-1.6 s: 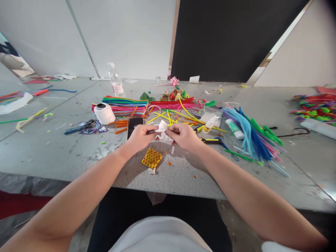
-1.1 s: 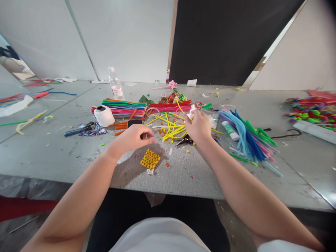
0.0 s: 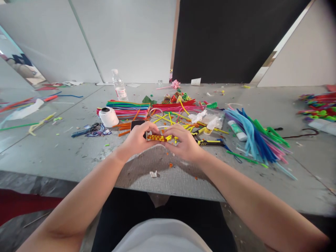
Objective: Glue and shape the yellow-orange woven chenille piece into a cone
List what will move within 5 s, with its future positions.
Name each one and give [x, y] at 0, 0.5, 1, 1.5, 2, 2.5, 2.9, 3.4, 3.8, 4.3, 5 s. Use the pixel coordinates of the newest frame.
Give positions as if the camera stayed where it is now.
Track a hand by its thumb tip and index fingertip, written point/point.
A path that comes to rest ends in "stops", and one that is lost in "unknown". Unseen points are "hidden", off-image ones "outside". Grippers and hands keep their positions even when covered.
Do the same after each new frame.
yellow-orange woven chenille piece: [156, 138] [160, 139] [163, 134] [163, 131] [162, 134] [161, 139] [164, 151] [161, 148] [163, 146] [164, 146] [162, 140]
left hand: [163, 142]/[157, 133] [162, 142]/[161, 140] [159, 136]/[159, 126] [157, 133]/[157, 128] [157, 136]/[153, 136] [158, 135]/[157, 134] [163, 146]/[162, 146] [161, 145]/[161, 146] [163, 144]/[162, 144] [164, 146]/[162, 146] [160, 138]/[159, 137]
right hand: [163, 142]/[164, 141] [166, 143]/[165, 141] [168, 139]/[169, 136] [172, 132]/[169, 130] [170, 135]/[168, 135] [165, 146]/[166, 142] [167, 150]/[166, 150] [165, 150]/[170, 152] [166, 147]/[169, 149] [166, 146]/[170, 150] [168, 143]/[168, 141]

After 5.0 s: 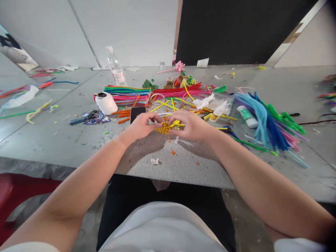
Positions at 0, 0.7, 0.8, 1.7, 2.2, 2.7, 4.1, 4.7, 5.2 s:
yellow-orange woven chenille piece: [164, 127] [163, 128] [163, 129] [163, 128] [165, 127] [165, 127] [165, 127] [166, 128] [168, 134]
left hand: [162, 125]/[161, 124] [160, 128]/[159, 127] [160, 127]/[159, 127] [158, 124]/[157, 124] [158, 127]/[160, 127] [159, 127]/[161, 128] [163, 128]/[163, 129] [164, 129]/[164, 130] [164, 132]/[162, 131]

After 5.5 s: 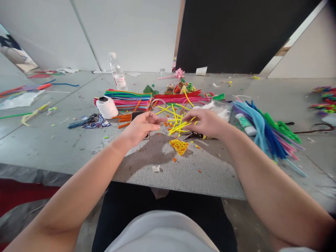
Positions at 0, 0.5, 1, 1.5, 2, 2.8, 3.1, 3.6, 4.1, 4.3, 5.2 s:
crumpled white tissue: [207, 106] [198, 107] [196, 109] [188, 100] [175, 123] [184, 120] [177, 130] [170, 128] [166, 132] [165, 132] [160, 126]
left hand: [162, 129]/[155, 123] [151, 119]/[157, 117] [147, 114]/[156, 115] [145, 112]/[154, 111] [152, 117]/[157, 112] [145, 109]/[162, 111] [148, 113]/[165, 116] [170, 127]/[165, 120] [169, 128]/[164, 127] [168, 129]/[161, 128] [162, 125]/[155, 126]
right hand: [186, 127]/[184, 121] [201, 113]/[199, 113] [190, 116]/[193, 111] [192, 103]/[191, 108] [173, 116]/[170, 120] [183, 114]/[181, 115] [176, 120]/[179, 128] [168, 122]/[176, 130] [168, 128]/[166, 128] [167, 128]/[167, 130] [180, 135]/[182, 136]

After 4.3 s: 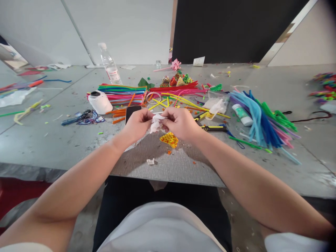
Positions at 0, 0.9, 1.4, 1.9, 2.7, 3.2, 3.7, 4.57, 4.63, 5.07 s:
yellow-orange woven chenille piece: [170, 140] [170, 140] [170, 140] [167, 132] [168, 131] [169, 130] [169, 130] [169, 128] [169, 128] [169, 125]
crumpled white tissue: [156, 124] [153, 119] [150, 116] hidden hidden hidden hidden [150, 118] stops
left hand: [162, 121]/[155, 121] [156, 118]/[149, 120] [157, 123]/[157, 121] [168, 136]/[168, 129] [168, 131]/[168, 131] [166, 128]/[165, 125] [168, 127]/[168, 126] [168, 131]/[168, 127] [169, 132]/[168, 129] [167, 130]/[165, 126]
right hand: [161, 121]/[161, 123] [174, 128]/[177, 128] [171, 151]/[184, 145] [174, 138]/[179, 138] [174, 133]/[176, 136] [173, 130]/[172, 129] [174, 131]/[175, 131] [176, 132]/[176, 131] [176, 132]/[176, 133] [189, 117]/[190, 118]

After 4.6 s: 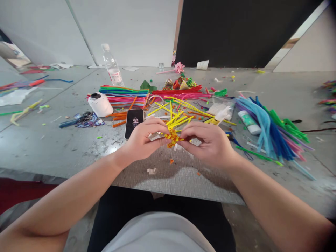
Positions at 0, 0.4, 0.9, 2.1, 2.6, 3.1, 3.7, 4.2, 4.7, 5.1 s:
yellow-orange woven chenille piece: [173, 137] [173, 133] [172, 131] [178, 135] [180, 143] [179, 141] stops
white glue bottle with nozzle: [223, 113] [223, 113] [223, 113] [219, 115] [202, 126] [202, 124] [204, 125] [208, 125] [208, 126] [213, 124]
left hand: [172, 141]/[171, 137] [170, 138]/[168, 134] [168, 136]/[165, 131] [174, 139]/[172, 136] [178, 147]/[176, 143] stops
right hand: [180, 141]/[180, 142] [195, 125]/[195, 126] unknown

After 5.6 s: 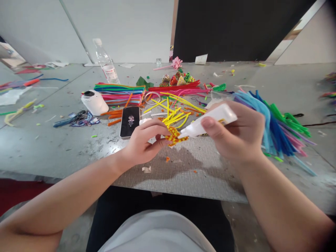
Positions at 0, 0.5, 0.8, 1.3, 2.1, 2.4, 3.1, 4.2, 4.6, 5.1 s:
yellow-orange woven chenille piece: [175, 137] [174, 136] [173, 136] [174, 134] [174, 134] [174, 134] [175, 136] [168, 130] [162, 125] [161, 126]
white glue bottle with nozzle: [210, 120] [208, 122] [203, 123] [204, 122] [206, 121] [213, 117] [203, 119] [209, 118] [195, 120] [208, 114]
left hand: [171, 140]/[172, 138] [170, 140]/[172, 138] [171, 141]/[171, 138] [169, 140]/[169, 138] [168, 138]/[169, 137] [168, 139]/[169, 138] [172, 141]/[170, 139] [167, 134]/[166, 133] [163, 127]/[160, 127] [160, 126]/[157, 127]
right hand: [197, 124]/[211, 131] [192, 130]/[211, 135] [196, 120]/[208, 132] [198, 118]/[210, 131] [199, 114]/[211, 130] [202, 110]/[212, 128] [198, 112]/[204, 126] [192, 116]/[207, 128] [179, 124]/[195, 130] [183, 119]/[198, 129]

